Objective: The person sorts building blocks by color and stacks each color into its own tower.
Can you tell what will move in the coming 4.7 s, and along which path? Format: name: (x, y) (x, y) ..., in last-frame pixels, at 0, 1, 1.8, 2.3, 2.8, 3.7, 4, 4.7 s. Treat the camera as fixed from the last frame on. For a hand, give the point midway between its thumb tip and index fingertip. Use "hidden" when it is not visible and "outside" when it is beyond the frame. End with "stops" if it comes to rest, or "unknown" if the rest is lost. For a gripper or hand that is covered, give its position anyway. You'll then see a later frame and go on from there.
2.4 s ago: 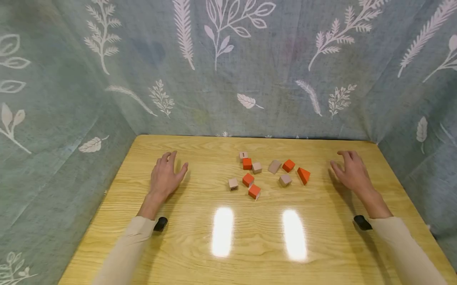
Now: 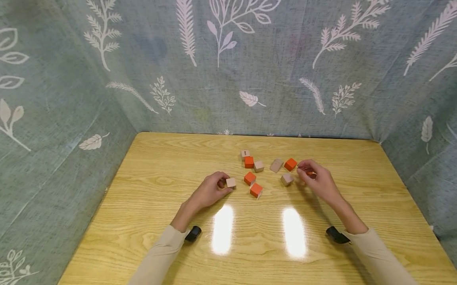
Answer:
plain wooden cube: (231, 183) (211, 192) (202, 195) stops
plain wooden cube: (287, 179) (288, 178) (288, 180) (287, 182) (283, 183) (262, 182) (252, 183) (227, 190)
left hand: (226, 185) (207, 194) (200, 198) stops
right hand: (293, 169) (283, 177) (281, 182) (280, 184) (275, 185) (254, 183) (244, 186) (219, 193)

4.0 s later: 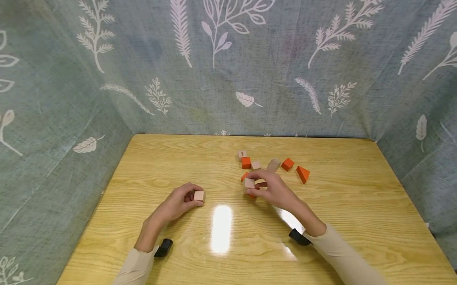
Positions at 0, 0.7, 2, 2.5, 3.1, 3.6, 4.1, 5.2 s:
plain wooden cube: (249, 184) (224, 191) (209, 194) stops
plain wooden cube: (256, 165) (256, 165) (256, 165) (256, 165) (256, 165) (256, 167) (255, 168) (239, 171)
right hand: (241, 186) (216, 195) (200, 200) (203, 188) (224, 171) (243, 164) (248, 169) (232, 172)

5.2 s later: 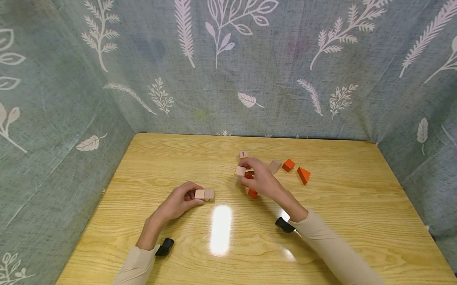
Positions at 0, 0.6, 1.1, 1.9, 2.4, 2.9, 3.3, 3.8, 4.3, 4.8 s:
plain wooden cube: (240, 171) (223, 179) (211, 185) (200, 191) stops
right hand: (233, 172) (216, 181) (203, 187) (192, 192) (191, 193) (191, 193) (200, 181) (214, 166) (226, 157) (231, 155)

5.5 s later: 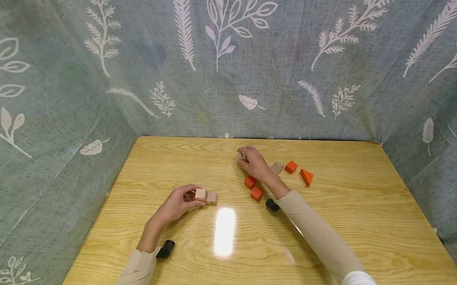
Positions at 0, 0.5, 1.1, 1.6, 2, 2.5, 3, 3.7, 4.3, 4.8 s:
wooden cube with a dark mark: (240, 157) (234, 160) (227, 172) (218, 186) (216, 191) (211, 194) stops
right hand: (231, 155) (225, 159) (218, 172) (209, 188) (205, 194) (201, 196) (201, 197) (219, 181) (244, 173) (262, 168)

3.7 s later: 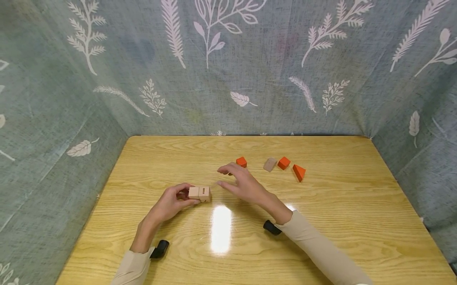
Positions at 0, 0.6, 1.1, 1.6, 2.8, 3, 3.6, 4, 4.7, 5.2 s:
wooden triangular block: (270, 165) (270, 165) (269, 165) (269, 165) (258, 165) (251, 167) (229, 173) (213, 178) (198, 189) (197, 190)
right hand: (212, 179) (237, 170) (255, 165) (266, 163) (254, 167) (248, 168) (225, 176) (209, 180) (192, 190) (191, 192)

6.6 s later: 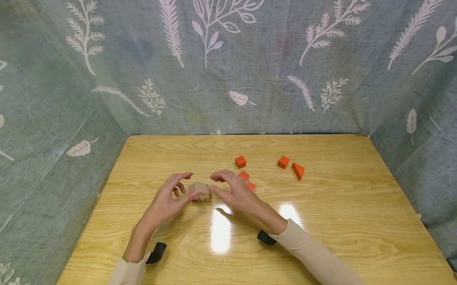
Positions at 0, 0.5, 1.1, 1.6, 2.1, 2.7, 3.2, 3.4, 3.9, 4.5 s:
red cube: (251, 186) (251, 186) (251, 186) (251, 186) (249, 189) (255, 190) (255, 195) (255, 197) (251, 202) (250, 205)
left hand: (188, 185) (200, 185) (227, 189) (243, 190) (249, 189) (254, 191) (254, 196) (253, 199) (249, 205) (249, 208)
right hand: (204, 185) (226, 181) (252, 175) (265, 173) (270, 173) (274, 173) (272, 174) (269, 174) (258, 173) (244, 172)

